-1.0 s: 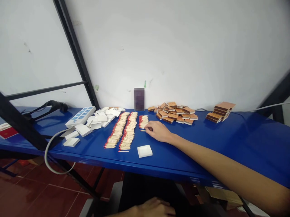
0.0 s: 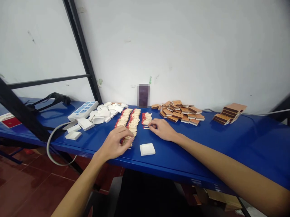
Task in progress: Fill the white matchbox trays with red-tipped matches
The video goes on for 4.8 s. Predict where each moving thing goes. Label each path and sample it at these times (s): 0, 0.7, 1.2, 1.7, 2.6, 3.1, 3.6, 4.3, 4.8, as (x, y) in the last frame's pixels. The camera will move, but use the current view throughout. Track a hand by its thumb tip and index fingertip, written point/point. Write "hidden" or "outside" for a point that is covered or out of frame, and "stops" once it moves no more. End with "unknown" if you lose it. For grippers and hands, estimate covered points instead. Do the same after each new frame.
left hand: (132, 137)/(133, 139) (127, 129)/(128, 133) (141, 141)/(142, 142) (148, 153)/(149, 148) (147, 151)/(152, 144) stops

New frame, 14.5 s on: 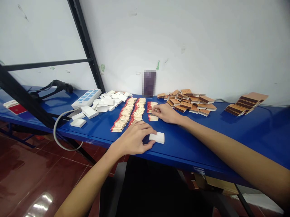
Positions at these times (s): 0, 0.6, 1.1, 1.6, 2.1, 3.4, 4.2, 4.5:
right hand: (153, 112)/(153, 115) (152, 113)/(150, 115) (152, 114)/(152, 116) (153, 113)/(152, 116) (154, 117)/(153, 116) (154, 118)/(155, 116) (153, 107)/(151, 107) (154, 112)/(151, 113)

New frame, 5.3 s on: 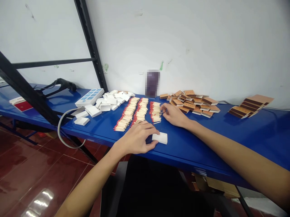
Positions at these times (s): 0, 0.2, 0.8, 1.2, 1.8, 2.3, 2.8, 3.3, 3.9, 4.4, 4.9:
right hand: (165, 114)/(161, 111) (162, 115)/(160, 112) (164, 118)/(162, 115) (162, 114)/(164, 114) (160, 123)/(160, 122) (156, 121)/(158, 122) (157, 121)/(157, 123) (158, 122)/(157, 124) (159, 120)/(158, 121) stops

